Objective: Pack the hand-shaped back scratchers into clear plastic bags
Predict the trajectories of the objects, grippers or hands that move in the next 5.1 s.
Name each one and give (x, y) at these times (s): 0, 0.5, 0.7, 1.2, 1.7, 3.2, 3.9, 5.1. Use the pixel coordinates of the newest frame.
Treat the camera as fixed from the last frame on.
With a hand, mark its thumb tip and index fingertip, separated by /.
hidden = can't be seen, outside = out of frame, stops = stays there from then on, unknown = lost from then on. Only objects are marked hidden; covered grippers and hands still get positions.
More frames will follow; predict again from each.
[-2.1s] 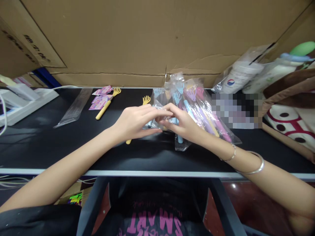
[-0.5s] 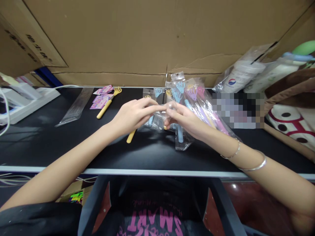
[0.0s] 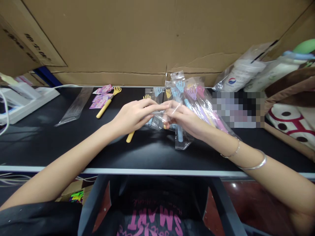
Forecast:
clear plastic bag: (158, 113) (161, 114) (161, 114) (162, 116) (155, 114) (142, 117) (142, 118) (134, 106)
left hand: (151, 114)/(165, 107) (163, 127)/(169, 108) (165, 129)/(169, 106) (156, 121)/(169, 105) (148, 113)/(166, 102) (160, 130)/(167, 114) (160, 126)/(161, 118) (148, 105)/(147, 100)
right hand: (164, 112)/(162, 108) (162, 115)/(164, 109) (161, 117)/(163, 110) (164, 112)/(167, 106) (168, 111)/(169, 105) (163, 121)/(163, 114) (161, 124)/(162, 122) (162, 130)/(155, 125)

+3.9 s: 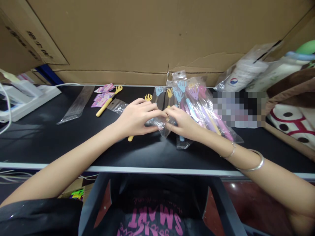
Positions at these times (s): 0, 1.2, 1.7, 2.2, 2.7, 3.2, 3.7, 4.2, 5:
yellow back scratcher: (140, 118) (140, 118) (140, 118) (136, 120) (182, 105) (192, 106) (227, 97) (217, 100) (205, 105)
clear plastic bag: (144, 117) (136, 105) (134, 100) (129, 98) (132, 106) (135, 109) (138, 112) (135, 109) (137, 119)
left hand: (162, 126)/(163, 117) (150, 104)/(149, 99) (143, 100)/(144, 95) (144, 100)/(142, 90) (148, 107)/(149, 98) (151, 111)/(153, 102) (154, 113)/(155, 104) (153, 109)/(153, 99) (155, 117)/(156, 105)
right hand: (163, 123)/(164, 121) (163, 130)/(157, 124) (143, 110)/(141, 113) (139, 112)/(136, 120) (179, 107)/(178, 106) (184, 105)/(192, 105) (185, 95)/(188, 102) (183, 96)/(187, 99) (176, 106)/(184, 107)

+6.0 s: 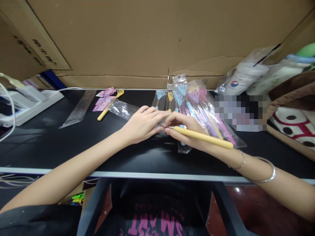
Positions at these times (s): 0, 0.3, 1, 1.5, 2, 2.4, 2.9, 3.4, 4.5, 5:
yellow back scratcher: (182, 131) (186, 119) (185, 114) (183, 109) (166, 117) (174, 110) (169, 115) (171, 112) (163, 117) (162, 116)
left hand: (166, 128)/(170, 115) (165, 130)/(169, 109) (155, 117)/(158, 111) (153, 114)/(154, 110) (154, 116)/(157, 114) (153, 117)/(156, 108) (151, 119)/(154, 113) (152, 119)/(155, 113) (149, 120)/(152, 115) (150, 120)/(152, 115)
right hand: (165, 130)/(167, 129) (173, 112)/(173, 114) (175, 108)/(180, 112) (192, 95)/(191, 105) (171, 115)/(175, 116) (185, 100)/(184, 108) (178, 105)/(181, 112) (191, 95)/(187, 107) (177, 109)/(183, 113) (178, 106)/(182, 113)

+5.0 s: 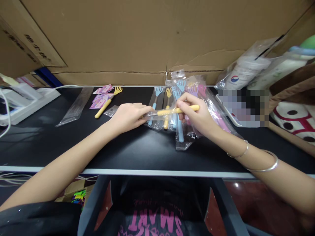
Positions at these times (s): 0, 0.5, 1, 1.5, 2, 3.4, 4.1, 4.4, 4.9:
yellow back scratcher: (159, 113) (156, 113) (154, 116) (152, 118) stops
right hand: (175, 101)/(179, 109) (173, 103)/(176, 111) (168, 114)/(172, 116) (164, 123)/(169, 120) (164, 124)/(169, 120) (164, 125)/(167, 121) (164, 124)/(168, 120) (165, 124)/(168, 120) (163, 127)/(167, 122)

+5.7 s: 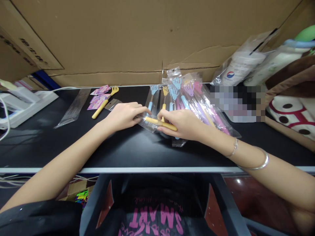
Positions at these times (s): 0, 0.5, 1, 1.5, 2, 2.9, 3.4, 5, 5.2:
yellow back scratcher: (147, 119) (147, 119) (146, 119) (146, 120) (146, 119) (147, 118) (149, 117) (151, 112) (152, 113)
left hand: (138, 115)/(147, 113) (138, 116)/(147, 113) (138, 116)/(147, 113) (137, 116)/(147, 113) (137, 116)/(146, 113) (141, 115)/(148, 114) (141, 115)/(147, 113) (146, 116)/(149, 113) (143, 114)/(149, 112)
right hand: (158, 128)/(161, 122) (158, 128)/(161, 122) (157, 129)/(160, 123) (157, 131)/(159, 123) (157, 132)/(159, 123) (160, 128)/(162, 122) (160, 124)/(165, 119) (173, 99)/(177, 102) (244, 42)/(214, 55)

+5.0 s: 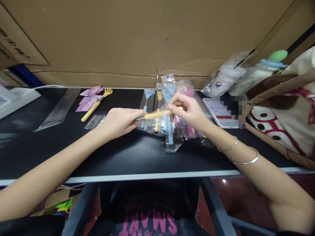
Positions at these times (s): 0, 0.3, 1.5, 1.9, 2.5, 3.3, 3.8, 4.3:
yellow back scratcher: (145, 117) (146, 117) (146, 119) (146, 119) (146, 118) (144, 118) (140, 122) (136, 120)
left hand: (139, 120)/(143, 117) (137, 118)/(143, 116) (137, 119)/(144, 116) (136, 119)/(144, 116) (137, 118)/(144, 115) (139, 119)/(146, 116) (144, 124)/(151, 119) (144, 122)/(149, 120)
right hand: (167, 105)/(171, 108) (231, 62)/(206, 69) unknown

